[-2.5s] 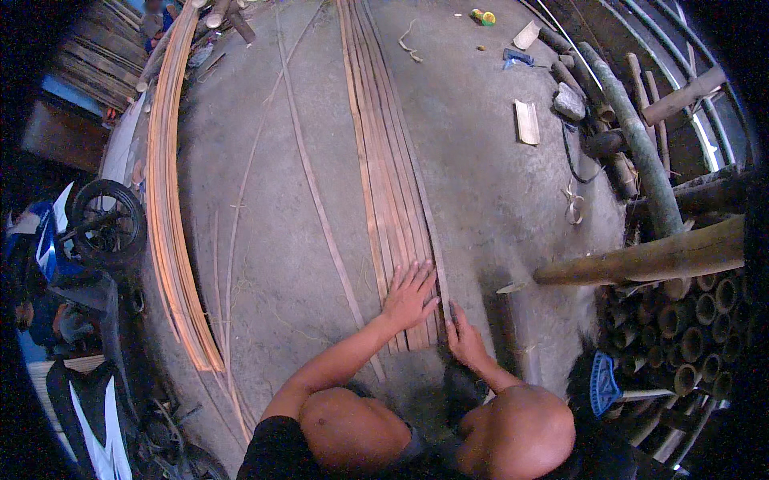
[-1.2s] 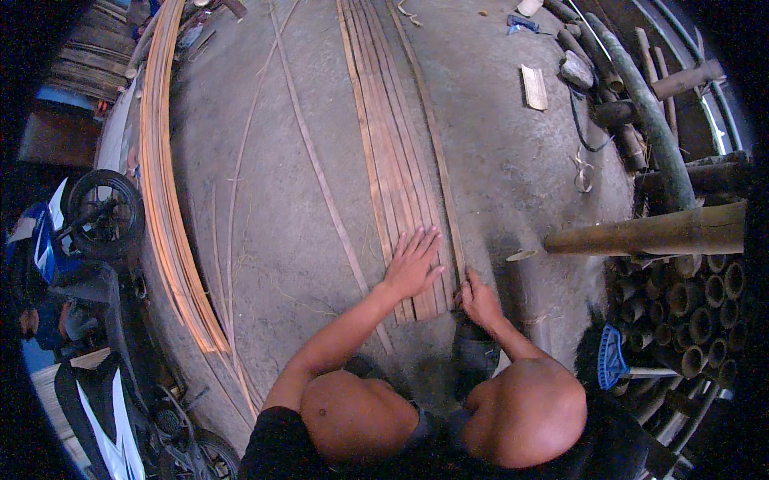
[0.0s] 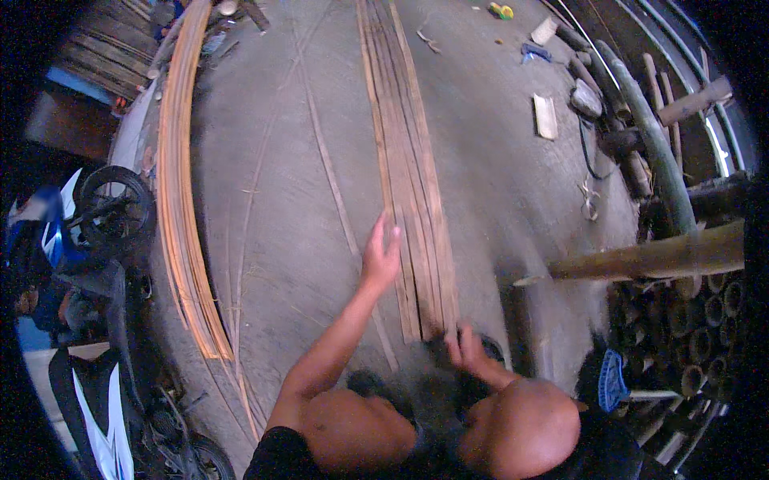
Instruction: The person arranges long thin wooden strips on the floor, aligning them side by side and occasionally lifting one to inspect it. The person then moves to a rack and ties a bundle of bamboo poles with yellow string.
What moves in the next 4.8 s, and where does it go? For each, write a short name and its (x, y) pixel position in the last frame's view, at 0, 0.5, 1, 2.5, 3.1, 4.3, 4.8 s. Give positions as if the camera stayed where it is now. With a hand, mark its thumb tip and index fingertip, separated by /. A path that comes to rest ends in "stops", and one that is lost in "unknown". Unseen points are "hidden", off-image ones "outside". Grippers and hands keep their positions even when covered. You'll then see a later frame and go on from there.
long thin tan bamboo strip: (384, 174) (338, 124) (299, 132) (263, 113) (258, 94) (260, 92) (308, 162)
left hand: (400, 230)/(389, 212) (309, 98)/(333, 85) (261, 147)/(279, 108) (191, 125)/(223, 98) (223, 136)/(240, 115) (239, 152)/(259, 133) (304, 231)/(313, 203)
right hand: (448, 339)/(455, 328) (427, 373)/(423, 358) (424, 372)/(418, 358) (418, 363)/(415, 352) (417, 356)/(415, 345) (413, 345)/(412, 337) (413, 374)/(413, 366)

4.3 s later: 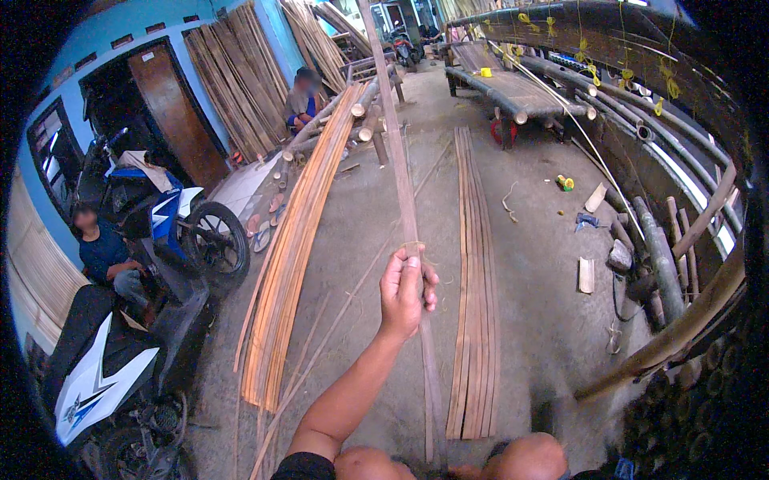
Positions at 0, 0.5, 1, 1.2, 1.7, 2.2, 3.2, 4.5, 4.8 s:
long thin tan bamboo strip: (408, 228) (423, 283) (421, 299) (422, 300) (415, 301) (422, 303) (449, 295) (456, 305) (458, 308)
left hand: (414, 260)/(423, 254) (423, 318)/(429, 305) (423, 331)/(421, 303) (426, 332)/(421, 306) (416, 326)/(421, 311) (422, 332)/(430, 313) (446, 356)/(445, 349) (446, 383)/(445, 369) (446, 384)/(444, 369)
right hand: (448, 444)/(449, 439) (442, 468)/(442, 462) (440, 477)/(441, 473) (439, 475)/(440, 469) (441, 475)/(439, 467) outside (444, 453)/(447, 456) (451, 420)/(457, 413) (456, 421)/(461, 405)

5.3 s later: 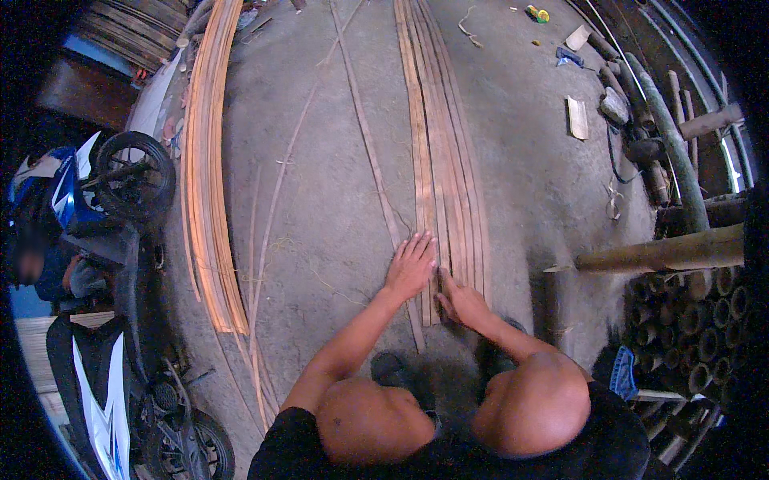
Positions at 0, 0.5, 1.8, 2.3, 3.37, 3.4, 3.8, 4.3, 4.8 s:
long thin tan bamboo strip: (417, 162) (411, 152) (413, 144) (412, 152) stops
long thin pale bamboo strip: (375, 168) (375, 168) (375, 168) (375, 168) (359, 206) (359, 209) (366, 205) (386, 173) (397, 160)
long thin tan bamboo strip: (425, 162) (418, 151) (422, 144) (419, 154) stops
left hand: (433, 262)/(433, 239) (433, 254)/(427, 229) (432, 269)/(425, 246) (409, 259)/(392, 241) (390, 257)/(394, 248) (390, 256)/(394, 248) (392, 239)/(397, 248) (402, 252)/(400, 243) (400, 260)/(401, 255)
right hand: (441, 297)/(446, 267) (447, 295)/(454, 260) (439, 310)/(445, 275) (444, 307)/(444, 277) (407, 327)/(413, 311) (407, 327)/(413, 309) (404, 329)/(411, 311) (408, 310)/(412, 296) (409, 289)/(410, 279)

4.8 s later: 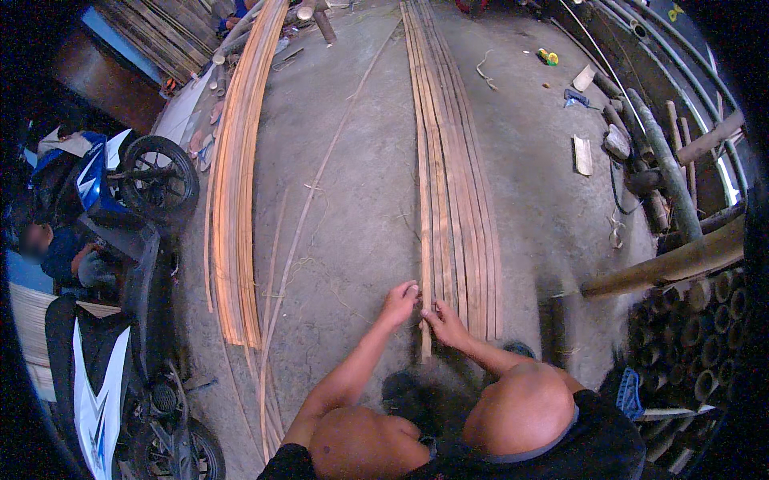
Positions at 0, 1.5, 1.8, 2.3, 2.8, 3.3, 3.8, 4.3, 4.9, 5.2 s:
long thin pale bamboo strip: (424, 186) (441, 187) (452, 187) (452, 185) (497, 187) (495, 191) (498, 198) (499, 200) (495, 201) (493, 173)
left hand: (414, 287)/(415, 283) (450, 298)/(449, 275) (449, 291)/(447, 268) (441, 296)/(438, 274) (482, 298)/(479, 270) (487, 306)/(484, 277) (488, 307)/(486, 278) (486, 309)/(497, 289) (478, 307)/(484, 287) (407, 283)/(399, 267)
right hand: (422, 314)/(423, 305) (452, 329)/(455, 317) (459, 323)/(463, 308) (459, 323)/(465, 306) (507, 308)/(511, 290) stops

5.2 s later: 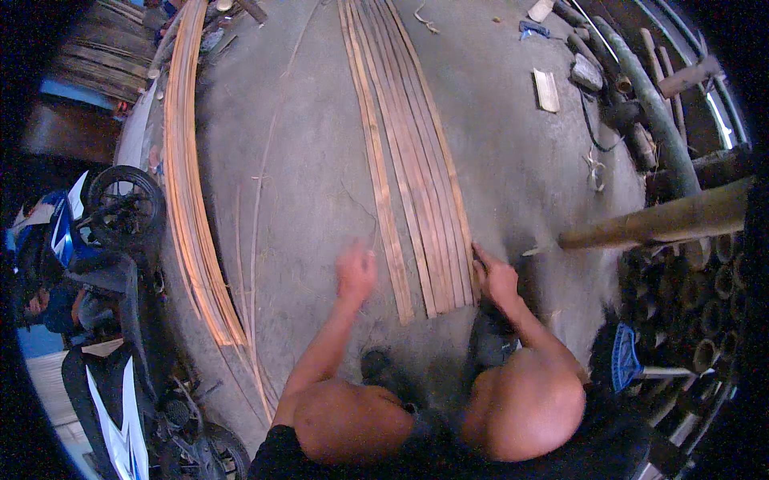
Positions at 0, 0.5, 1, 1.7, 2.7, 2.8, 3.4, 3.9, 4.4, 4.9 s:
long thin greyish bamboo strip: (257, 196) (260, 201) (258, 203) (326, 145) (400, 143) (411, 141) (447, 129) (421, 128) (422, 138) (411, 148)
left hand: (369, 256)/(358, 240) (258, 322)/(246, 324) (261, 335)/(251, 333) (344, 276)/(349, 275) (398, 247)/(367, 223) (402, 221)/(359, 190) (248, 209)/(249, 201) (315, 239)/(286, 236) (434, 260)/(425, 232) (430, 267)/(419, 239)
right hand: (476, 266)/(476, 246) (478, 263)/(479, 243) (475, 259)/(479, 240) (469, 264)/(483, 237) (438, 294)/(443, 274) (451, 304)/(456, 283) (479, 273)/(483, 256) (463, 298)/(467, 283) (452, 282)/(457, 258) (441, 293)/(443, 267)

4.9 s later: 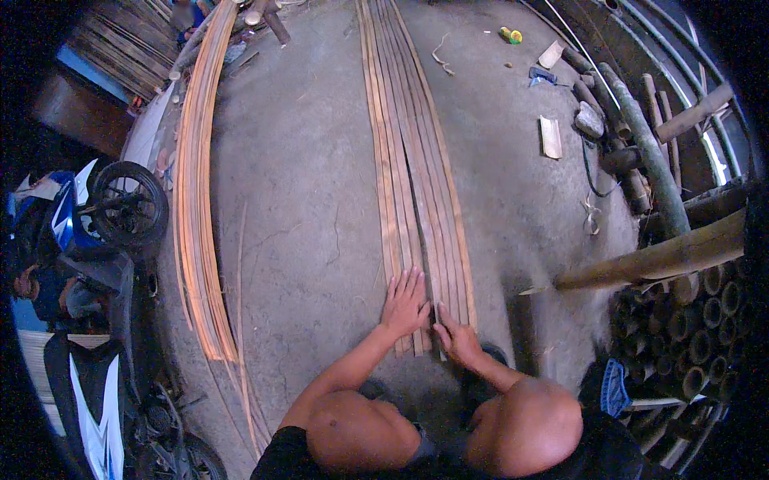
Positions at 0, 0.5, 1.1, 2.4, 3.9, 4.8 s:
long thin greyish bamboo strip: (422, 186) (420, 194) (427, 194) (454, 186) (456, 193) (466, 191)
left hand: (428, 302)/(419, 274) (427, 311)/(418, 277) (429, 311)/(419, 278) (433, 300)/(426, 274) (460, 283)/(453, 255) (459, 284)/(456, 255)
right hand: (437, 328)/(441, 303) (432, 324)/(437, 296) (447, 330)/(452, 300) (475, 314)/(481, 292) (475, 312)/(477, 292) (485, 304)/(486, 292)

